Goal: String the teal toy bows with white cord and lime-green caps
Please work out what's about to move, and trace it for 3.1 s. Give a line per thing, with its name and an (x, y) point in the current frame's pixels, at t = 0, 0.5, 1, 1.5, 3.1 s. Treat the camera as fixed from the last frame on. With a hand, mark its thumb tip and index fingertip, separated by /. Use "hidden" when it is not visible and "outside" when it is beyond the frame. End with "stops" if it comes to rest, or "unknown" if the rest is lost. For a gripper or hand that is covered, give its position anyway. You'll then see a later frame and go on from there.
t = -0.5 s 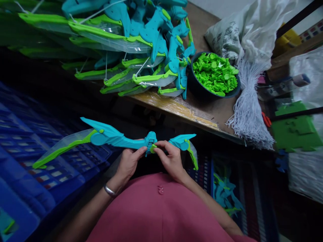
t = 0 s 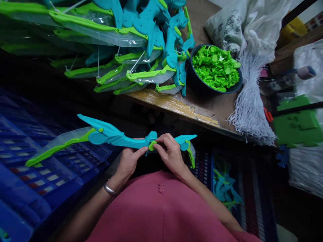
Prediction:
lime-green cap: (152, 145) (153, 142) (153, 140) (154, 139) (150, 141)
left hand: (149, 146)/(146, 140) (151, 144)/(149, 139) (151, 142)/(149, 139) (156, 144)/(152, 139) (154, 142)/(149, 138)
right hand: (155, 143)/(155, 144) (155, 140)/(155, 133) (156, 138)/(153, 135) (157, 138)/(157, 136) (150, 140)/(150, 132)

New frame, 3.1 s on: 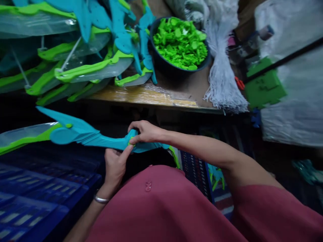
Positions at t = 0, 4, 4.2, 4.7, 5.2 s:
teal toy bow: (123, 143) hidden (154, 162) (146, 194) (131, 192)
lime-green cap: (131, 143) hidden hidden (150, 187) (135, 185)
white cord: hidden hidden hidden (163, 185) (158, 171)

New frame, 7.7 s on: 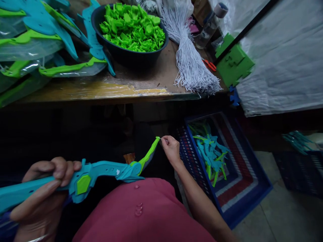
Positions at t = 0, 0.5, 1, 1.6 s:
teal toy bow: (81, 182) (81, 180) (81, 181) (92, 169)
lime-green cap: (83, 184) (83, 183) (83, 184) (99, 173)
left hand: (60, 181)/(51, 170) (62, 180)/(52, 168) (57, 182)/(47, 170) (50, 179)/(40, 141)
right hand: (163, 138)/(160, 140) (163, 139)/(160, 141) (163, 138)/(161, 140) (168, 138)/(167, 139)

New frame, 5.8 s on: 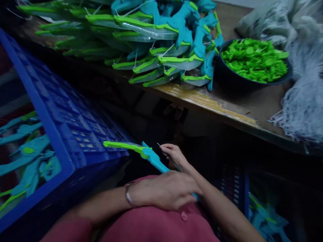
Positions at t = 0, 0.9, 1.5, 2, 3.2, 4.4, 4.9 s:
teal toy bow: (163, 168) (162, 152) (170, 152) (152, 147) (173, 171) (174, 173) (174, 174)
white cord: (159, 145) (141, 162) (144, 157) (149, 150) (223, 179) (228, 182) (228, 182)
left hand: (195, 199)/(200, 199) (159, 152)/(157, 146) (157, 151)/(159, 148) (164, 158)/(160, 141) (168, 144)/(172, 147) (172, 144)/(170, 151) (171, 144)/(172, 152)
right hand: (160, 148)/(160, 149) (154, 162)/(142, 162) (153, 161)/(146, 159) (156, 154)/(148, 147) (172, 147)/(172, 148) (177, 151)/(171, 151) (178, 150)/(173, 148)

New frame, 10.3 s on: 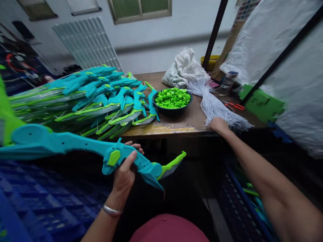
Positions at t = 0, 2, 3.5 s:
teal toy bow: (112, 156) (115, 194) (129, 182)
left hand: (136, 150)/(131, 144) (136, 184)/(136, 179) (147, 176)/(141, 171)

